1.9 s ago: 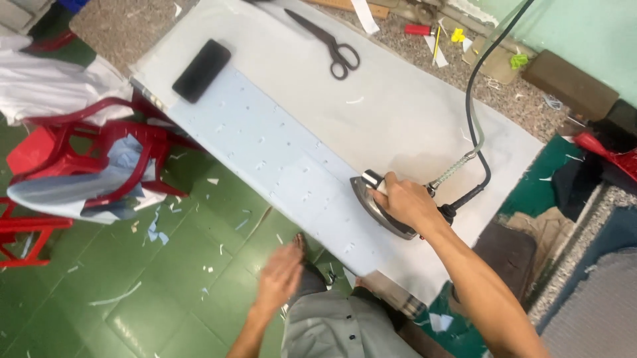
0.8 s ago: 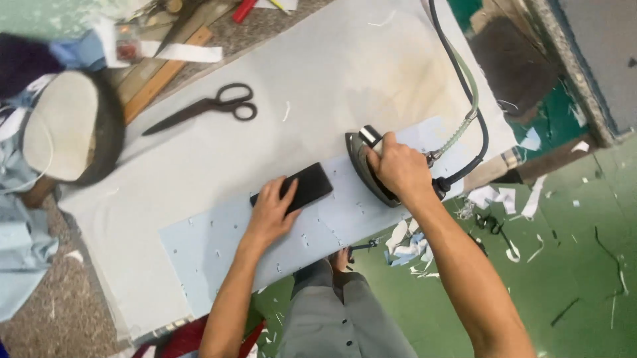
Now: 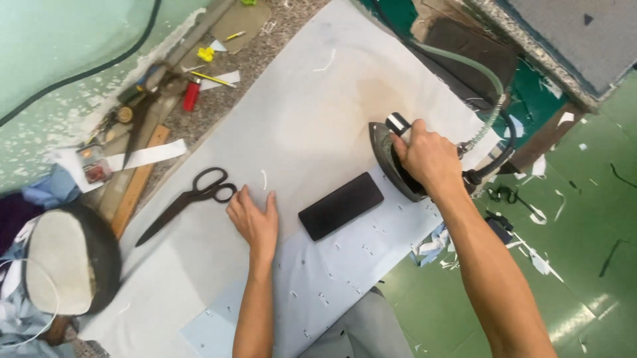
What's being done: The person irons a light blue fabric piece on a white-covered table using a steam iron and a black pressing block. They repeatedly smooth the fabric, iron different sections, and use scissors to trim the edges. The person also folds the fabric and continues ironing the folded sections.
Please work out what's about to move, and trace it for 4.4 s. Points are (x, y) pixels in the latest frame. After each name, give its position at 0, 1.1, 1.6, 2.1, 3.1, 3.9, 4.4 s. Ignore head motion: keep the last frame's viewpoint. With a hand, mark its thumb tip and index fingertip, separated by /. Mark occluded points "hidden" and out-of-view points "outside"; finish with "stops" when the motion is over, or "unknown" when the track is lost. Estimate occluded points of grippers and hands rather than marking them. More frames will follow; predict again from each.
steam iron: (406, 162) (406, 157) (407, 143) (374, 77) (364, 59) stops
black pressing block: (340, 206) (340, 206) (360, 194) (389, 131) (286, 166) stops
large black scissors: (189, 199) (189, 199) (189, 199) (189, 199) (189, 199) (311, 210) (519, 133)
light blue shirt panel with pocket: (328, 268) (328, 268) (328, 268) (328, 268) (310, 268) (317, 267) (323, 260)
left hand: (274, 194)/(254, 188) (241, 220)/(211, 195) (354, 223)/(351, 195) (380, 160)/(380, 135) (321, 225)/(298, 215) (252, 300)/(221, 306) (497, 141)/(475, 124)
right hand: (392, 140)/(416, 143) (392, 132)/(418, 137) (393, 127)/(414, 124) (355, 61)/(371, 48) (254, 191)/(238, 190) (341, 235)/(333, 203) (539, 160)/(518, 158)

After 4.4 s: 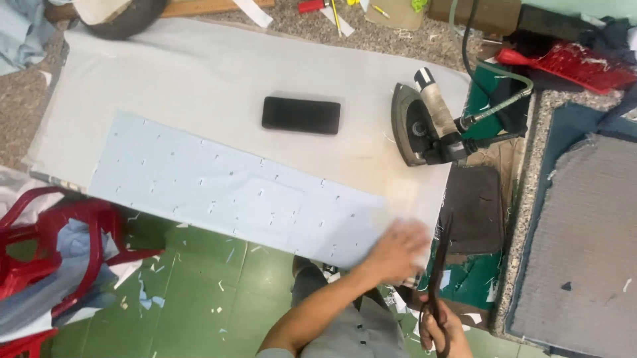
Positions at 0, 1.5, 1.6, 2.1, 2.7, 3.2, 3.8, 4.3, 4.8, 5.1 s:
black pressing block: (301, 115) (301, 115) (301, 115) (301, 115) (301, 115) (301, 115) (293, 108) (272, 66) stops
large black scissors: (436, 283) (368, 258) (368, 258) (394, 277) (483, 277) (310, 84) (293, 34) stops
light blue shirt panel with pocket: (244, 194) (220, 178) (219, 179) (234, 189) (232, 199) (217, 186) (222, 190) (225, 191) (223, 243) (247, 199)
left hand: (420, 270)/(425, 246) (361, 240)/(361, 241) (361, 241)/(361, 241) (367, 243)/(365, 233) (380, 267)/(385, 254) (254, 195)/(257, 184) (281, 134)/(286, 105) (250, 144)/(246, 126) (193, 270)/(172, 264) (193, 218)/(186, 226)
right hand: (424, 312)/(418, 298) (366, 281)/(359, 284) (365, 279)/(357, 285) (395, 303)/(379, 299) (466, 293)/(449, 293) (324, 115)/(326, 95) (283, 144)/(283, 135) (335, 203)/(336, 190) (337, 244)/(342, 246) (279, 93)/(271, 80)

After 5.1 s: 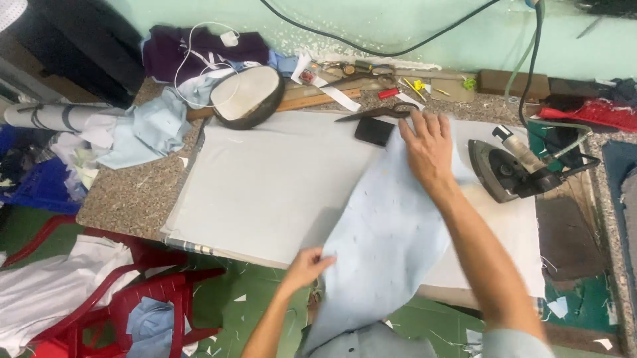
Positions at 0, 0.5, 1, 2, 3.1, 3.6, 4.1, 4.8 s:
steam iron: (506, 167) (506, 167) (506, 167) (499, 208) (386, 204) (385, 175) (438, 191) (463, 218)
black pressing block: (374, 131) (374, 131) (374, 131) (388, 130) (303, 183) (300, 189) (299, 195) (405, 241)
light blue shirt panel with pocket: (388, 234) (369, 200) (358, 215) (356, 202) stops
left hand: (334, 259)/(327, 267) (323, 247)/(324, 245) (296, 269)/(293, 259) (386, 149)/(403, 127) (315, 193)/(307, 177) (310, 201)/(301, 185) (312, 204)/(301, 186) (412, 256)/(415, 234)
right hand: (417, 145)/(410, 136) (389, 243)/(404, 223) (370, 282)/(381, 262) (498, 190)/(516, 188) (376, 193)/(388, 186) (372, 155)/(388, 161) (436, 168)/(447, 176) (460, 194)/(473, 195)

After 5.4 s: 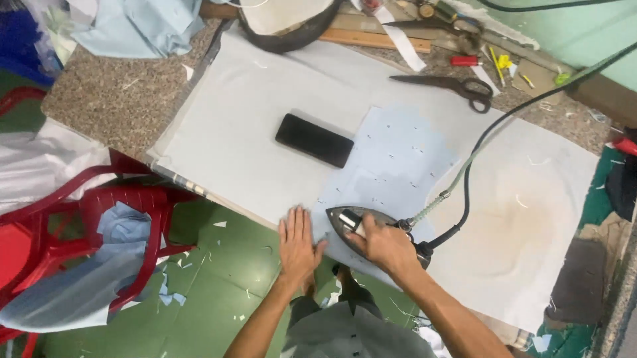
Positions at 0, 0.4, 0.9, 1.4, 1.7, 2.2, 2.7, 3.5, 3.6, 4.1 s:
steam iron: (366, 234) (330, 211) (364, 243) (373, 251) (380, 239) (425, 248) (437, 245) (448, 260) (455, 259) (507, 238)
black pressing block: (315, 140) (315, 140) (315, 140) (315, 140) (317, 146) (358, 224) (368, 224) (369, 225) (374, 229) (448, 237)
left hand: (327, 239)/(309, 212) (332, 245)/(303, 217) (325, 241)/(292, 222) (307, 227)/(276, 206) (317, 170)/(322, 138) (346, 239)/(370, 223) (359, 246)/(376, 225) (357, 242)/(380, 227) (365, 247)/(385, 230) (450, 257)/(444, 234)
right hand: (353, 239)/(369, 226) (317, 208)/(337, 199) (351, 236)/(368, 230) (356, 242)/(371, 238) (362, 234)/(377, 232) (431, 227)/(441, 238) (445, 226)/(451, 245) (448, 244)/(457, 256) (455, 243)/(465, 254) (516, 217)/(526, 224)

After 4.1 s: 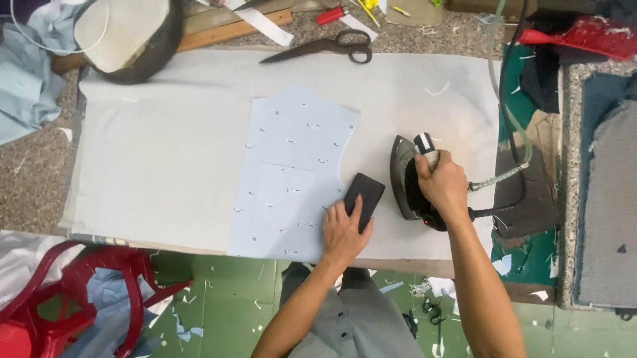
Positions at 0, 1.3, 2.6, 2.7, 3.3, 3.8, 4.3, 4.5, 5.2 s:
steam iron: (418, 182) (249, 155) (466, 216) (469, 224) (416, 147) (396, 150) hidden hidden hidden
black pressing block: (359, 203) (256, 212) (402, 149) (420, 137) (452, 109) stops
light blue shirt panel with pocket: (294, 179) (294, 179) (294, 179) (294, 179) (294, 179) (311, 182) (218, 299) outside (120, 344)
left hand: (372, 220)/(360, 199) (275, 227)/(277, 204) (382, 169)/(403, 150) (398, 156)/(421, 139) (241, 221)/(215, 215) (246, 255)/(244, 246) outside outside outside
right hand: (418, 159)/(436, 160) (234, 150)/(253, 143) (456, 200)/(467, 209) (459, 208)/(470, 215) (403, 128)/(426, 123) (353, 192)/(353, 168) (188, 307)/(182, 298) (74, 329)/(69, 330) (31, 336)/(33, 331)

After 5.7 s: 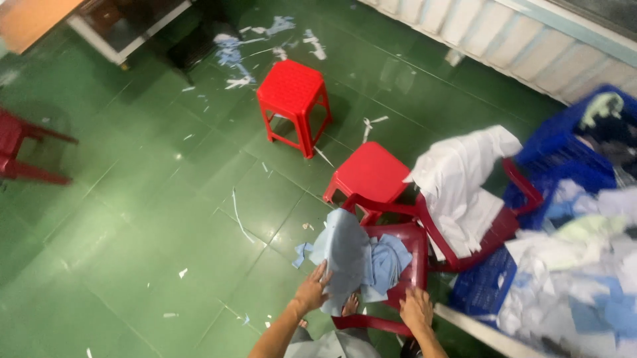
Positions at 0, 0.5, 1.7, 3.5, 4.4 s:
light blue shirt panel with pocket: (341, 254) (352, 240) (352, 240) hidden hidden
left hand: (330, 294)/(331, 267) (307, 355)/(316, 339) outside outside outside
right hand: (400, 301)/(407, 287) outside outside outside outside

